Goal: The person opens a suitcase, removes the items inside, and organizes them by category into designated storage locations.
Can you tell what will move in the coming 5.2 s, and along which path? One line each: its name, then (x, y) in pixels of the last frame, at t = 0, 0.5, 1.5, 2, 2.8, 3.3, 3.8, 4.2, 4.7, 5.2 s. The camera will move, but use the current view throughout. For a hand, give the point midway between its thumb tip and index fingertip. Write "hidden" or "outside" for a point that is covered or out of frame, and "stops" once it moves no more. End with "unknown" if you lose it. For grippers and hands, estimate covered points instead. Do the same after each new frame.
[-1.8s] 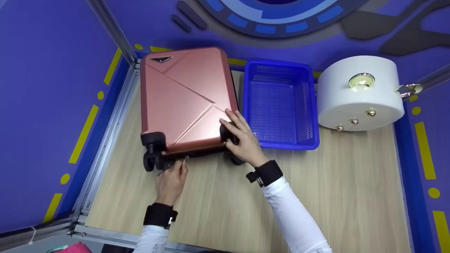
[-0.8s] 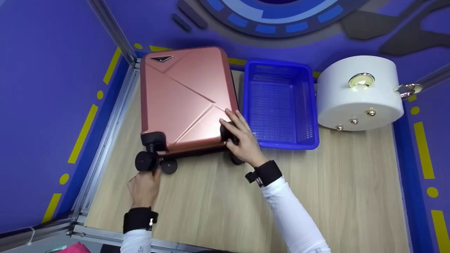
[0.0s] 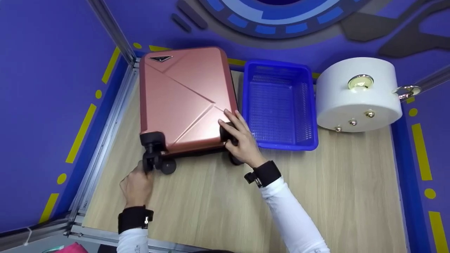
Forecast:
rose-gold hard-shell suitcase: (188, 104) (188, 104) (192, 102) (192, 102) (192, 103) (189, 102) (186, 101) (183, 98) (176, 96) (151, 92)
left hand: (152, 170) (143, 156) (130, 130) (178, 149) (210, 152) (203, 152) (191, 145) (182, 143) (156, 139) (122, 136)
right hand: (227, 133) (226, 134) (223, 145) (232, 157) (231, 157) (226, 160) (217, 159) (225, 160) (224, 164) (220, 171)

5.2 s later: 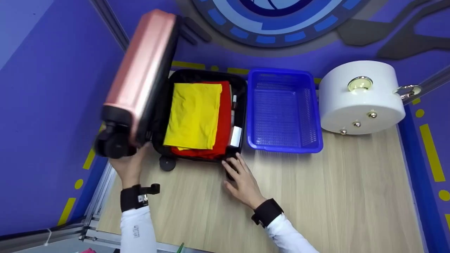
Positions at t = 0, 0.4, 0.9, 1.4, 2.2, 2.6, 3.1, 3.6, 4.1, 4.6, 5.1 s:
rose-gold hard-shell suitcase: (161, 100) (148, 99) stops
blue plastic basket: (283, 112) (283, 112) (283, 112) (283, 112) (283, 118) (282, 128) stops
left hand: (134, 140) (104, 139) (100, 142) (112, 146) (200, 155) (211, 159) (212, 161) (185, 140) (178, 131) (178, 130) (180, 126)
right hand: (226, 174) (227, 173) (227, 173) (240, 168) (276, 166) (275, 178) (274, 181) (257, 156) (222, 136) (216, 131) (216, 133)

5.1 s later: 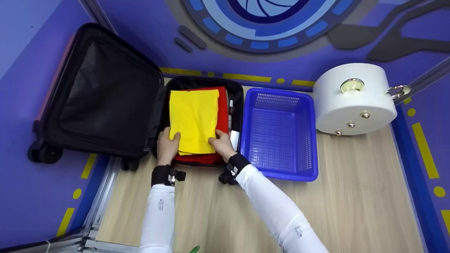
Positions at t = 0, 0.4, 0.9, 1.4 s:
folded yellow cloth: (193, 121) (197, 122) (201, 116) (219, 105)
left hand: (178, 132) (186, 136) (186, 128) (202, 119)
right hand: (214, 137) (216, 135) (224, 124) (242, 117)

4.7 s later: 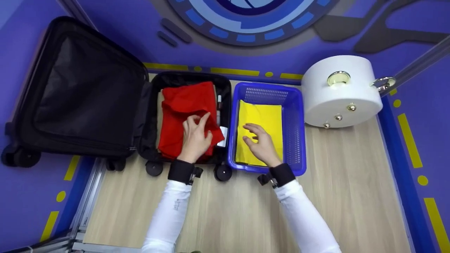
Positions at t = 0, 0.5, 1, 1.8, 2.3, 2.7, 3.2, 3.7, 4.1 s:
folded red cloth: (189, 120) (189, 120) (188, 120) (187, 121) (187, 121) (187, 120) (187, 120) (190, 117) (215, 111)
left hand: (214, 125) (211, 123) (176, 127) (172, 135) (172, 136) (174, 135) (177, 129) (177, 122) (199, 117)
right hand: (246, 135) (218, 141) (197, 153) (201, 138) (208, 133) (208, 130) (204, 131) (216, 122) (241, 115)

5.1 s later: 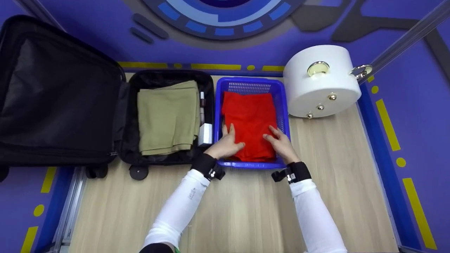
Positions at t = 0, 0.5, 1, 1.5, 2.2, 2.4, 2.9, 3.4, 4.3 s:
left hand: (240, 136) (246, 152) (251, 167) (242, 155) (158, 126) (154, 127) (154, 129) (155, 127) (153, 119)
right hand: (270, 132) (263, 149) (257, 156) (255, 147) (204, 126) (197, 123) (191, 120) (189, 127) (195, 121)

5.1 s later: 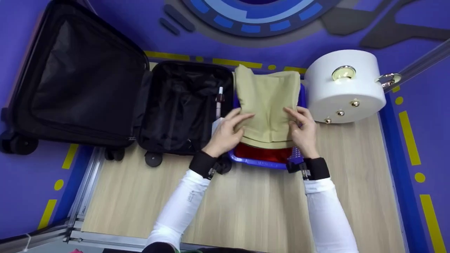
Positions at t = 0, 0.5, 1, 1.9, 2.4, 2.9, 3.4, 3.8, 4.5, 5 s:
blue plastic basket: (269, 119) (269, 119) (269, 119) (269, 119) (268, 120) (268, 114) (268, 100) stops
folded khaki cloth: hidden (272, 122) (270, 120) (267, 103) stops

